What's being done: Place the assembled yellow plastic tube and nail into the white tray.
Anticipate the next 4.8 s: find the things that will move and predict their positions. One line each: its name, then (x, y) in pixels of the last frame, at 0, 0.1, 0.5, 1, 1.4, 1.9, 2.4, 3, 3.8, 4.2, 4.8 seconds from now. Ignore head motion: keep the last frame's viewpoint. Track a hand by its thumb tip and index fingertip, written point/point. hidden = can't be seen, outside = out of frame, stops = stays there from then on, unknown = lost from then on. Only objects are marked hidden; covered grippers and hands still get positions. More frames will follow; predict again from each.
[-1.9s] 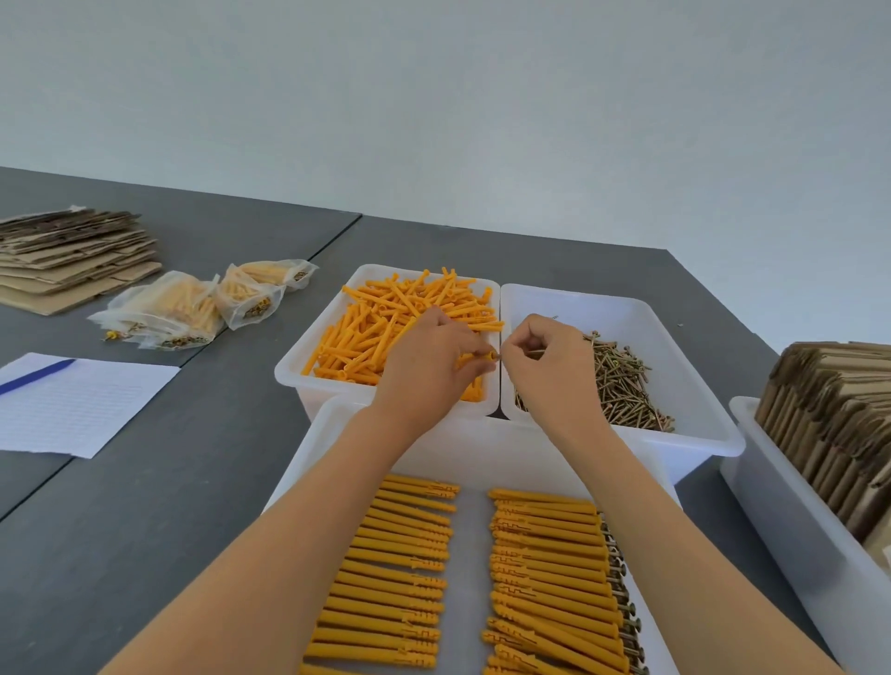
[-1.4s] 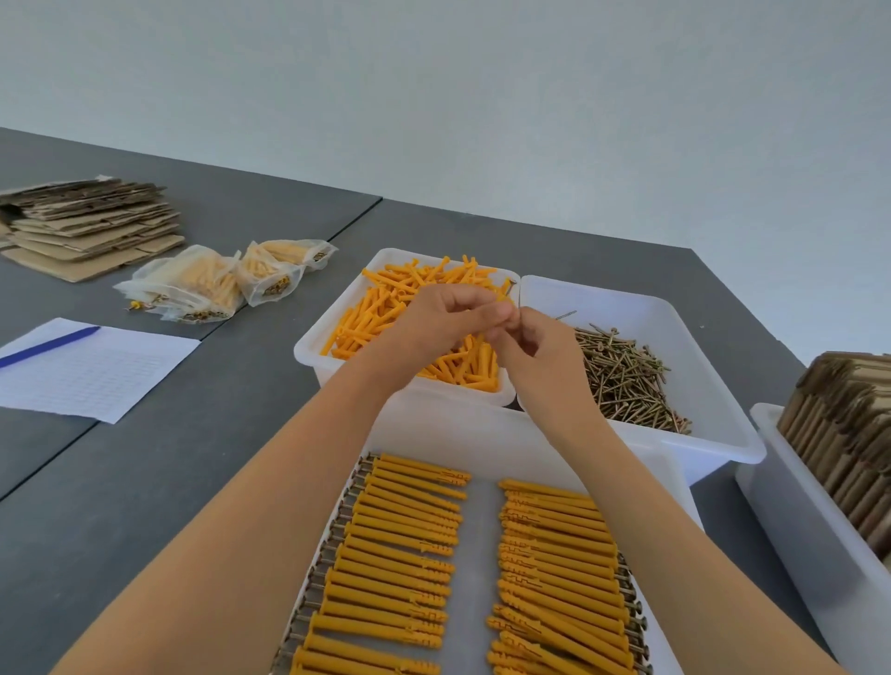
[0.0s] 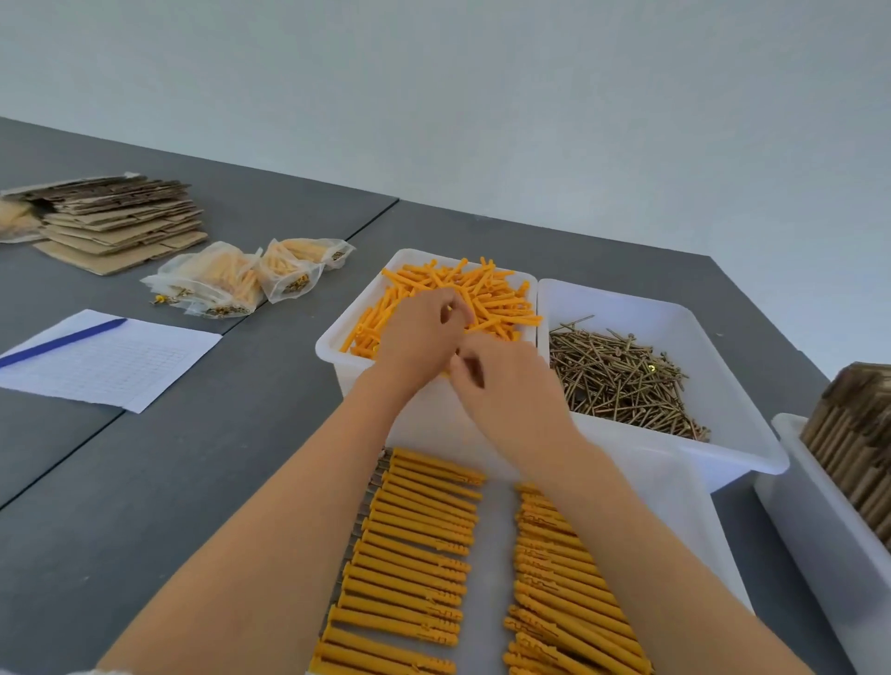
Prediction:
yellow plastic tube: hidden hidden hidden (500, 330) (517, 342) (519, 352) (513, 342) (551, 310) (408, 455) stops
long metal nail: hidden hidden hidden hidden (597, 312) (579, 317) (545, 329) (609, 302) (388, 450) stops
left hand: (450, 311)/(471, 324) (471, 342)/(488, 358) (490, 375)/(491, 389) (505, 328)/(491, 359) (520, 346)/(497, 361) (526, 353)/(502, 363) (526, 347)/(517, 357) (529, 320)/(519, 325) (436, 287)/(459, 285) (436, 288)/(460, 285) (440, 289)/(465, 291)
right hand: (456, 353)/(470, 373) (549, 331)/(552, 353) (566, 393)/(571, 410) (576, 367)/(569, 380) (625, 302)/(615, 304) (591, 308)/(584, 310) (524, 335)/(525, 347) (552, 305)/(534, 313) (429, 463)/(417, 459) (437, 466)/(423, 461) (438, 464)/(420, 442)

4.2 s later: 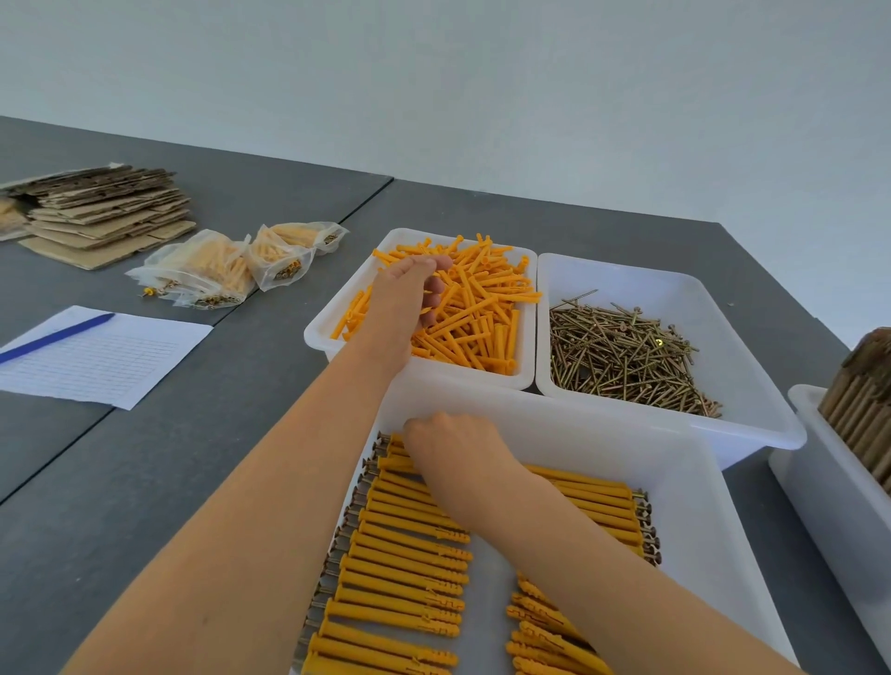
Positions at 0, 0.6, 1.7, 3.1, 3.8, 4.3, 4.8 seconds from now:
yellow plastic tube: (404, 441) (403, 442) (439, 448) stops
yellow plastic tube: hidden hidden hidden (481, 320) (497, 324) stops
long metal nail: hidden hidden hidden (605, 339) (648, 306) (568, 306) (557, 307)
left hand: (427, 267)/(452, 263) (432, 268)/(458, 269) (470, 326)/(475, 323) (504, 315)/(506, 311) (513, 322)/(509, 329) (515, 326)/(516, 328) (520, 325)/(516, 335)
right hand: (435, 452)/(421, 448) (437, 450)/(417, 429) (567, 369)/(576, 385) (614, 352)/(590, 320) (643, 319)/(640, 302) (548, 308)/(535, 310) (519, 320)/(514, 314)

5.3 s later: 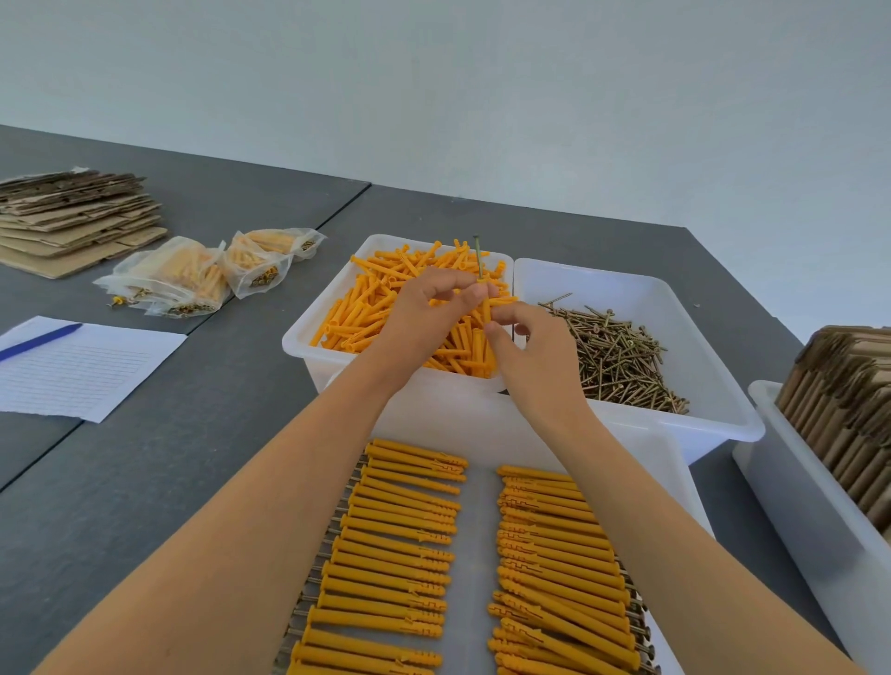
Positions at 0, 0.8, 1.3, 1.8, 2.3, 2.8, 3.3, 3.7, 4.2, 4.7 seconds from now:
yellow plastic tube: (487, 317) (390, 451) (385, 452) (380, 453) (420, 458) stops
long metal nail: hidden hidden hidden hidden hidden hidden hidden (548, 291) (538, 314) (551, 305)
left hand: (483, 283)/(496, 286) (394, 244)/(449, 264) (404, 247)/(449, 267) (412, 247)/(454, 267) (444, 305)/(473, 317) (472, 359)/(495, 359) (487, 327)/(493, 326) (497, 324)/(497, 333) (507, 334)/(505, 337) (508, 335)/(508, 337)
right hand: (489, 320)/(482, 314) (402, 462)/(410, 463) (392, 459)/(388, 445) (399, 453)/(391, 440) (537, 315)/(530, 337) (576, 379)/(576, 399) (580, 342)/(564, 353) (567, 302)/(550, 276) (552, 316)/(548, 297) (571, 288)/(534, 308)

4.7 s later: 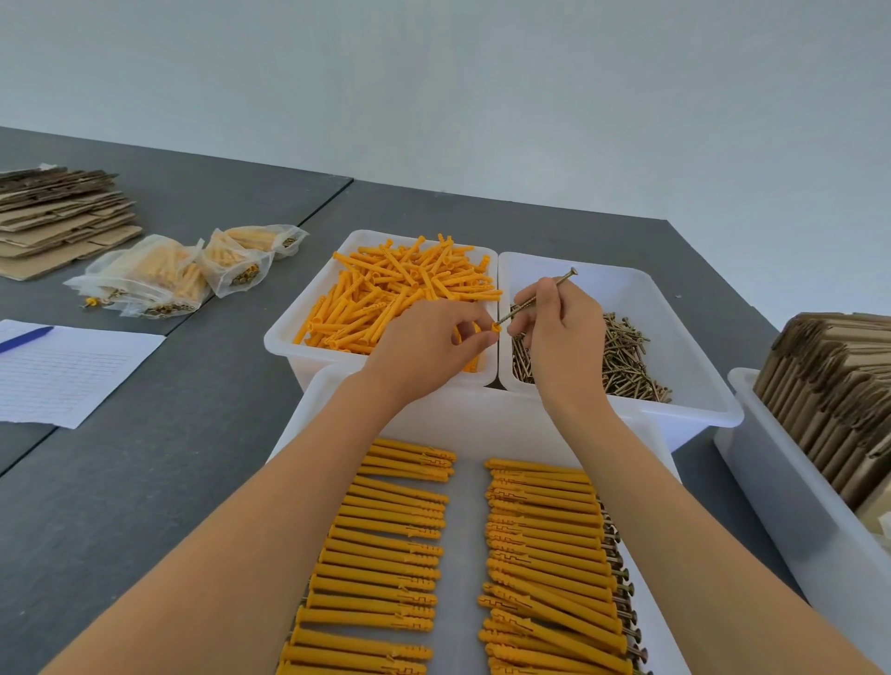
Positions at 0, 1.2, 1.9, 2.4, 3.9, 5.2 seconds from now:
yellow plastic tube: (471, 334) (395, 440) (366, 451) (403, 446) stops
long metal nail: (535, 298) (365, 389) (348, 442) (345, 442) hidden hidden
left hand: (493, 329)/(494, 330) (377, 233)/(415, 246) (370, 240)/(401, 245) (373, 241)/(403, 245) (441, 353)/(466, 352) (424, 304)/(427, 273)
right hand: (554, 280)/(518, 301) (390, 430)/(403, 435) (388, 462)/(379, 454) (364, 437)/(377, 433) (556, 294)/(529, 327) (572, 285)/(541, 304)

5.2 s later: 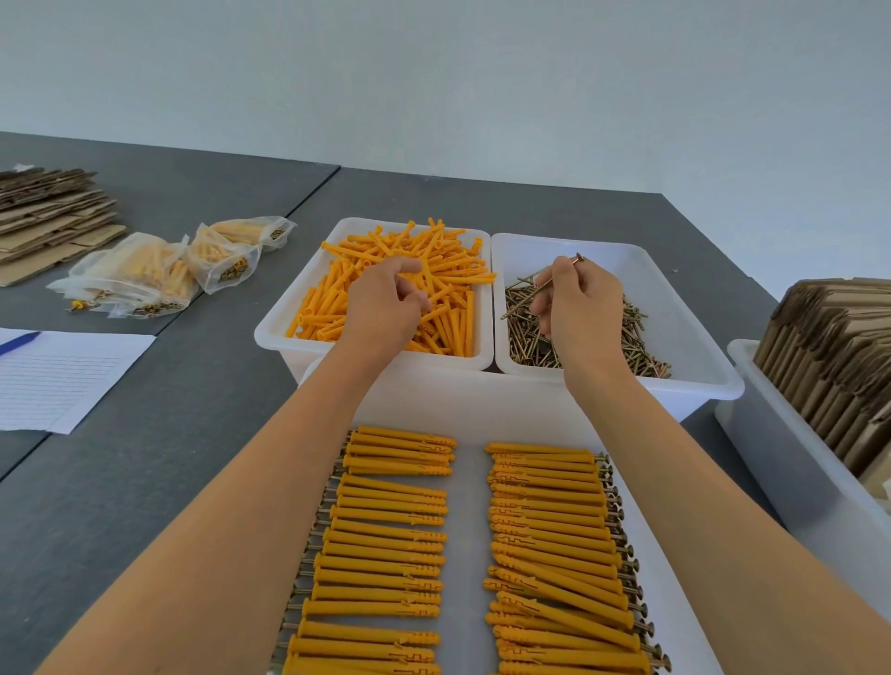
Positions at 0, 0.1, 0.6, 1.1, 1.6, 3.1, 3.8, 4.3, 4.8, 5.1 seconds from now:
yellow plastic tube: (412, 283) (402, 268) (415, 259) (467, 303) (478, 304) (511, 241) (358, 453) (382, 445) (407, 436) (407, 436)
long metal nail: (542, 287) (541, 288) (530, 291) (557, 261) (519, 275) (559, 176) hidden hidden hidden hidden
left hand: (416, 290)/(418, 258) (408, 291)/(403, 246) (422, 264)/(427, 277) (474, 296)/(472, 308) (480, 304)/(472, 322) (471, 312)/(466, 323) (409, 307)/(444, 310) (412, 310)/(439, 317) (410, 321)/(407, 336) (416, 321)/(410, 330)
right hand: (566, 263)/(536, 284) (566, 264)/(536, 284) (555, 265)/(527, 288) (590, 249)/(557, 257) (510, 274)/(498, 286) (513, 226)/(489, 242) (358, 459)/(367, 441) (365, 431)/(389, 426) (561, 342)/(573, 359) (552, 351)/(558, 369)

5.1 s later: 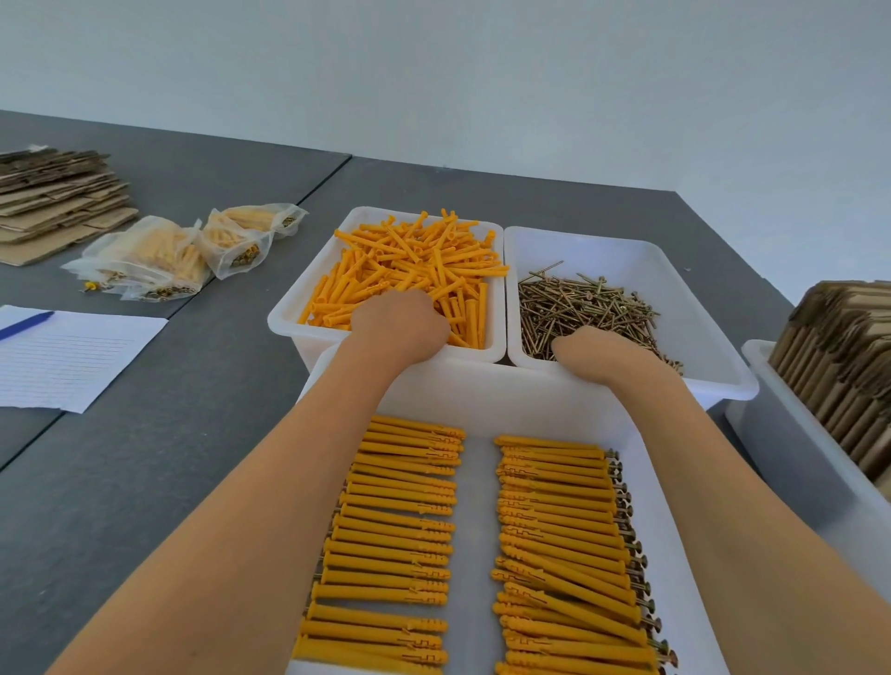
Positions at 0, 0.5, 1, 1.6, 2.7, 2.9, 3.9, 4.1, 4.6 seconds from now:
yellow plastic tube: hidden hidden (467, 294) (478, 306) (509, 284) (445, 385) (421, 419) (417, 425) (417, 425)
long metal nail: hidden hidden (526, 290) (566, 263) (554, 245) (430, 315) (372, 402) (361, 418) hidden
left hand: (428, 312)/(421, 321) (440, 272)/(447, 283) (464, 293)/(469, 291) (476, 305)/(483, 308) (441, 251)/(468, 271) (408, 241)/(440, 259) (412, 248)/(438, 256) (409, 254)/(432, 257) (457, 310)/(460, 304)
right hand: (563, 346)/(569, 364) (565, 335)/(578, 351) (527, 293)/(530, 273) (577, 258)/(610, 239) (527, 260)/(515, 272) (430, 346)/(441, 362) (358, 416)/(383, 421) (467, 279)/(475, 309) (549, 340)/(555, 366)

